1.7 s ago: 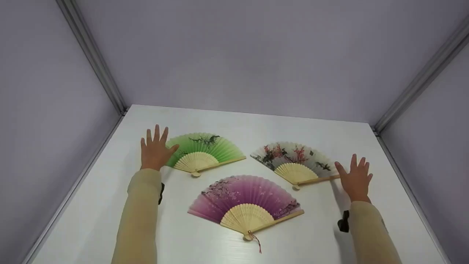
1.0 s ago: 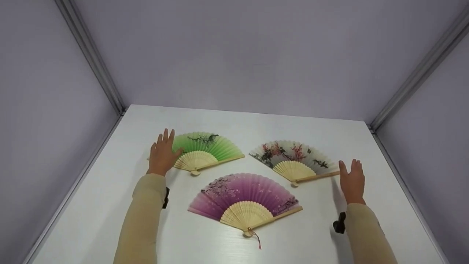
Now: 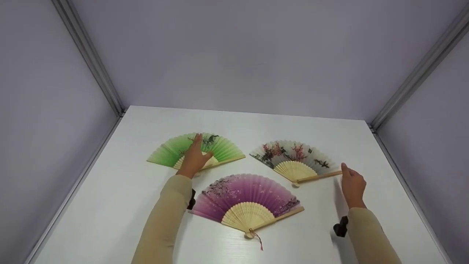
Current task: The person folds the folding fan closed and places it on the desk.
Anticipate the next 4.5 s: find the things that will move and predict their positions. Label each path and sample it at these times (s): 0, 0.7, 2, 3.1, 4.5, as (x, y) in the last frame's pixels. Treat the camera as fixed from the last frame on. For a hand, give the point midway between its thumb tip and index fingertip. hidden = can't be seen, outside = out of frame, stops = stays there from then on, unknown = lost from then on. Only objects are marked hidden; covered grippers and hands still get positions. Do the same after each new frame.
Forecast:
white folding fan with red blossoms: (295, 160) (295, 160) (295, 160) (295, 160) (286, 156)
left hand: (209, 142) (236, 147) (252, 152) (254, 151) (238, 147)
right hand: (342, 167) (333, 173) (314, 173) (309, 174) (301, 172)

